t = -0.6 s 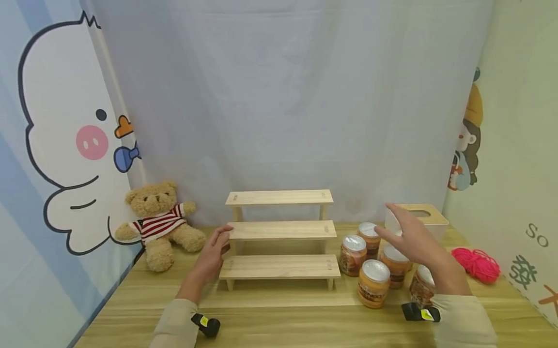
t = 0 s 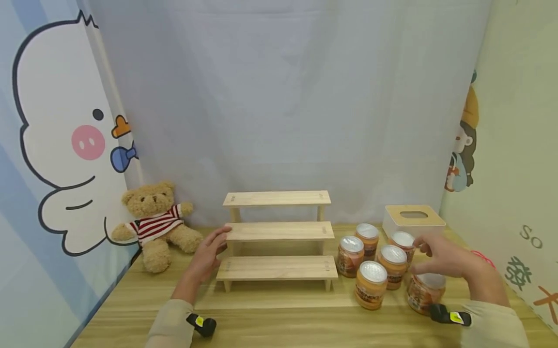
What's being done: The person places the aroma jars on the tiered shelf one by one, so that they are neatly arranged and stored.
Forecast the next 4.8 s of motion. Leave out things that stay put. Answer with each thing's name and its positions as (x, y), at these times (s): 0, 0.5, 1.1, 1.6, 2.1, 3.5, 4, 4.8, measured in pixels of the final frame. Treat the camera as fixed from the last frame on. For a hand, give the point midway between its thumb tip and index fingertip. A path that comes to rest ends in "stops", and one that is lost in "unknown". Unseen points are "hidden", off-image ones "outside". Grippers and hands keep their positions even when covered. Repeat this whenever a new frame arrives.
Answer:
orange aroma jar with picture label: (425, 293) (424, 290) (429, 275) (420, 247) (382, 225) (262, 190) (255, 182) (255, 184)
right hand: (400, 254) (403, 273) (414, 262) (409, 239) (370, 213) (256, 179) (248, 172) (251, 174)

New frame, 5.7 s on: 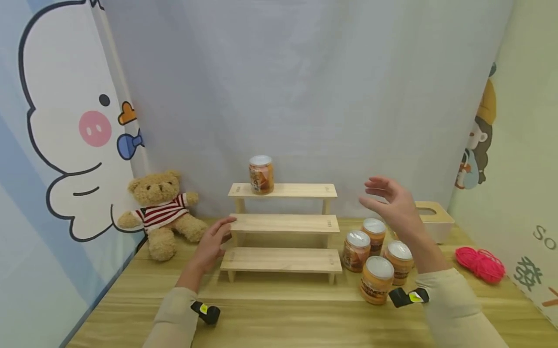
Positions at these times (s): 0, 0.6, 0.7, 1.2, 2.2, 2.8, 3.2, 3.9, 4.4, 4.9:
yellow-orange aroma jar with dark lettering: (377, 280) (377, 280) (377, 280) (380, 279) (366, 288) (350, 273) (339, 245) (318, 202) (313, 180) (304, 175)
right hand: (355, 188) (368, 242) (364, 248) (361, 260) (354, 270) (342, 253) (332, 228) (311, 188) (306, 166) (299, 163)

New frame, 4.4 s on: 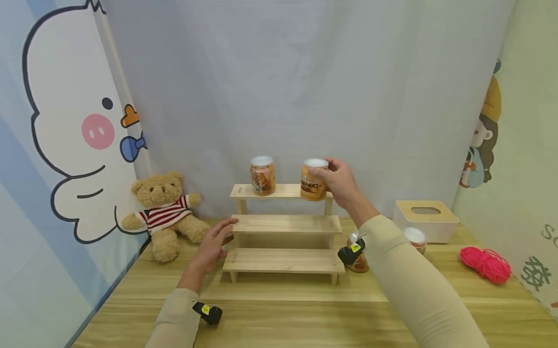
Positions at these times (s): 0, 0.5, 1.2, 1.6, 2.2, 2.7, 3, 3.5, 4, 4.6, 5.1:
right hand: (307, 166) (300, 164) (299, 163) (306, 162) (339, 179) (380, 190) (407, 206) (408, 226) (399, 227) stops

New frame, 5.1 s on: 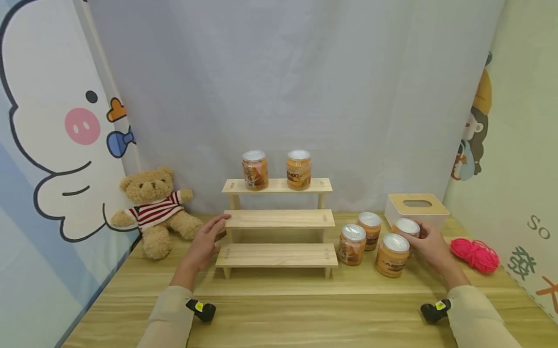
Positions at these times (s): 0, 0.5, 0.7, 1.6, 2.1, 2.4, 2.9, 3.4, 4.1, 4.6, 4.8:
orange aroma jar with picture label: (405, 234) (420, 232) (432, 221) (324, 216) (279, 211) (265, 208) (259, 204) stops
right hand: (391, 223) (409, 218) (419, 207) (314, 203) (272, 198) (257, 196) (252, 193) (271, 194) (337, 215) (373, 220) (374, 227)

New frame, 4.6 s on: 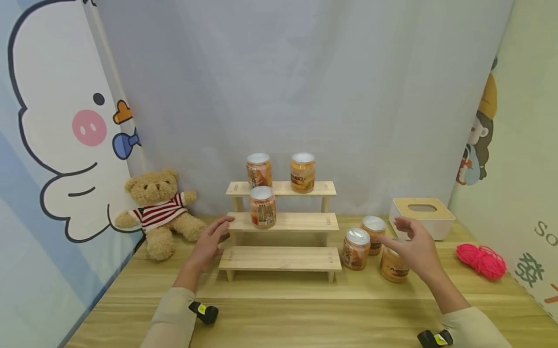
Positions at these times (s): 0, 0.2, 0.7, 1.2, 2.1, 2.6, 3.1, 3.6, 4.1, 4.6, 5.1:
yellow-orange aroma jar with dark lettering: (395, 263) (395, 263) (396, 261) (397, 262) (355, 255) (323, 228) (304, 212) (301, 209) stops
right hand: (378, 224) (378, 231) (382, 241) (384, 246) (344, 237) (313, 213) (293, 198) (293, 195) (292, 193) (298, 195) (324, 210)

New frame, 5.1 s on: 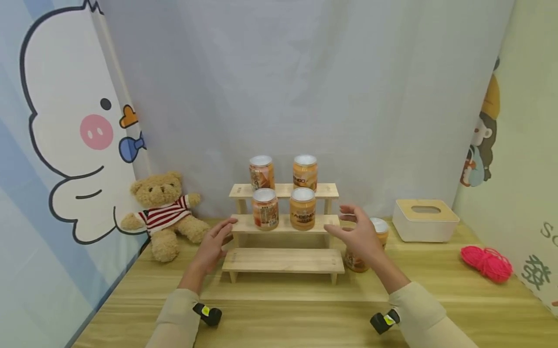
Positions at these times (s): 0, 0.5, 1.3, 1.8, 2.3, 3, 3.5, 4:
orange aroma jar with picture label: (356, 257) (356, 257) (358, 252) (357, 254) (362, 246) (302, 247) (270, 249) (265, 245)
right hand: (327, 212) (348, 223) (350, 234) (348, 238) (352, 234) (294, 234) (262, 238) (261, 235)

